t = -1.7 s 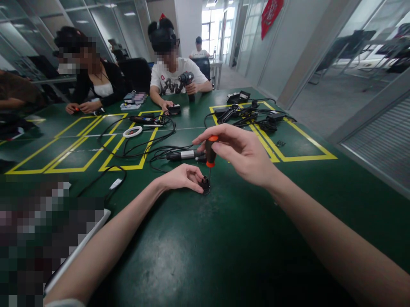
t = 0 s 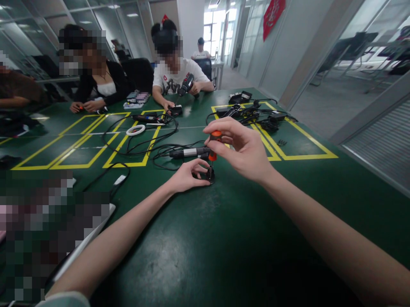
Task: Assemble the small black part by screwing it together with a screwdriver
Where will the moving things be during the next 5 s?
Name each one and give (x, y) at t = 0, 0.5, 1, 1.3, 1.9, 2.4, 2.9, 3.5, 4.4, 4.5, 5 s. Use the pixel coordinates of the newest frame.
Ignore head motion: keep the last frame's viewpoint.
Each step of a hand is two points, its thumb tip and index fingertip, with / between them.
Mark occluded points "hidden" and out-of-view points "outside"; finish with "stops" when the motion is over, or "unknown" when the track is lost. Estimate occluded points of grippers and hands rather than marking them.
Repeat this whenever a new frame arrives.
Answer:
left hand: (212, 185)/(210, 170) (212, 183)/(212, 174) (212, 181)/(206, 174) (214, 185)/(205, 173) (213, 182)/(207, 175) (214, 187)/(215, 166) (208, 184)/(204, 177) (207, 186)/(200, 176) (204, 182)/(209, 170) (206, 186)/(207, 172) (209, 185)/(212, 173)
right hand: (209, 143)/(203, 136) (207, 141)/(196, 131) (212, 137)/(200, 124) (210, 138)/(206, 132) (207, 144)/(204, 135) (210, 144)/(204, 135) (212, 141)/(204, 136) (213, 140)/(204, 138) (210, 140)/(204, 134) (211, 139)/(204, 133) (209, 142)/(224, 140)

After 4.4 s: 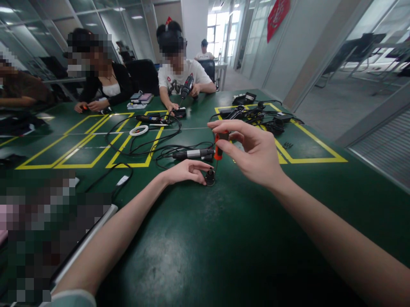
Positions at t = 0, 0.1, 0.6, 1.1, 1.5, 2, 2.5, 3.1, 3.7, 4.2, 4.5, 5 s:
small black part: (209, 177) (210, 178) (210, 176) (210, 176) (210, 176) (210, 176) (208, 177) (209, 178) (217, 183) (212, 179) stops
left hand: (207, 184)/(213, 172) (209, 188)/(210, 174) (212, 187)/(215, 175) (213, 187)/(212, 176) (213, 187)/(216, 173) (213, 187)/(214, 177) (210, 189)/(210, 173) (208, 183)/(209, 172) (209, 188)/(218, 176) (222, 195)/(215, 180) (213, 196)/(219, 179) (212, 193)/(214, 180)
right hand: (216, 142)/(210, 135) (217, 141)/(210, 135) (215, 144)/(231, 142) (215, 145)/(214, 136) (216, 142)/(211, 136) (214, 145)/(223, 140) (217, 143)/(216, 139) (216, 142)/(221, 140) (218, 140)/(220, 136) (217, 141)/(212, 140) (216, 144)/(209, 140) (220, 139)/(208, 140)

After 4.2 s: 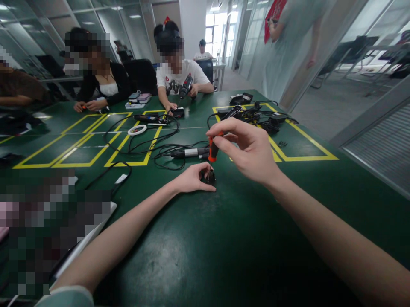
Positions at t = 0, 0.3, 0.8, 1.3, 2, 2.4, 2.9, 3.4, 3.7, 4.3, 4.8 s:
orange and black screwdriver: (213, 151) (214, 152) (214, 153) (222, 155) (218, 155) (218, 157) (221, 152) (224, 151) (232, 149) (231, 146) (227, 145)
left hand: (218, 192)/(212, 178) (210, 193)/(216, 177) (209, 190)/(212, 178) (210, 193)/(208, 178) (208, 193)/(209, 180) (209, 189)/(212, 179) (215, 194)/(214, 180) (216, 192)/(218, 180) (216, 193)/(220, 182) (210, 186)/(217, 178) (211, 183)/(216, 178)
right hand: (213, 139)/(208, 138) (212, 142)/(205, 138) (215, 137)/(204, 138) (205, 148)/(225, 145) (207, 146)/(203, 141) (212, 144)/(211, 145) (220, 140)/(220, 142) (229, 132)/(224, 144) (232, 134)/(233, 142) (236, 120)/(229, 143) (234, 117)/(223, 150)

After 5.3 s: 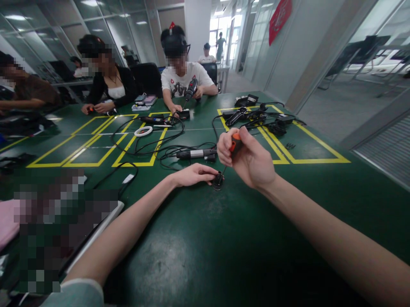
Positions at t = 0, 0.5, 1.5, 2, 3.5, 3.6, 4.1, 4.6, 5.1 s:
left hand: (219, 181)/(224, 179) (219, 195)/(222, 182) (221, 196)/(220, 180) (222, 196)/(222, 184) (213, 187)/(222, 182) (213, 187)/(223, 182) (212, 186)/(223, 180) (210, 183)/(223, 180) (210, 182)/(222, 180)
right hand: (241, 119)/(232, 149) (237, 130)/(233, 145) (235, 131)/(229, 148) (238, 127)/(235, 145) (236, 129)/(226, 153) (238, 127)/(228, 157) (237, 125)/(227, 155) (238, 126)/(228, 153) (236, 134)/(228, 153)

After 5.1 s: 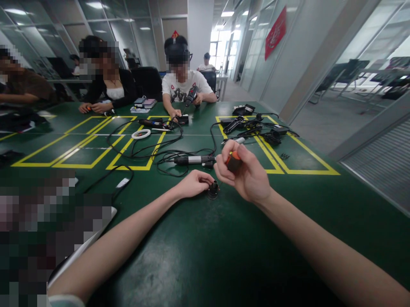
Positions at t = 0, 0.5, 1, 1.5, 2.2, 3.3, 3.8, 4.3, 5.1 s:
left hand: (206, 189)/(219, 188) (208, 189)/(219, 188) (209, 188)/(217, 188) (206, 191)/(218, 189) (205, 197)/(218, 185) (214, 204)/(221, 188) (212, 203)/(215, 191) (212, 201)/(212, 193) (211, 198)/(218, 187)
right hand: (237, 144)/(228, 162) (238, 147)/(232, 162) (250, 131)/(229, 160) (240, 133)/(223, 160) (242, 134)/(225, 157) (239, 141)/(230, 155) (241, 133)/(227, 159) (236, 139)/(227, 159) (245, 132)/(231, 163)

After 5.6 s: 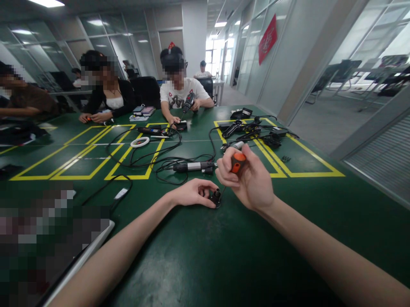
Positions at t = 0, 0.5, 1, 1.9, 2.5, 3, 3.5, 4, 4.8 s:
right hand: (243, 137)/(231, 169) (239, 143)/(229, 165) (241, 142)/(232, 164) (240, 141)/(234, 167) (237, 146)/(232, 160) (236, 144)/(233, 166) (239, 141)/(234, 168) (240, 141)/(232, 166) (236, 143)/(233, 166)

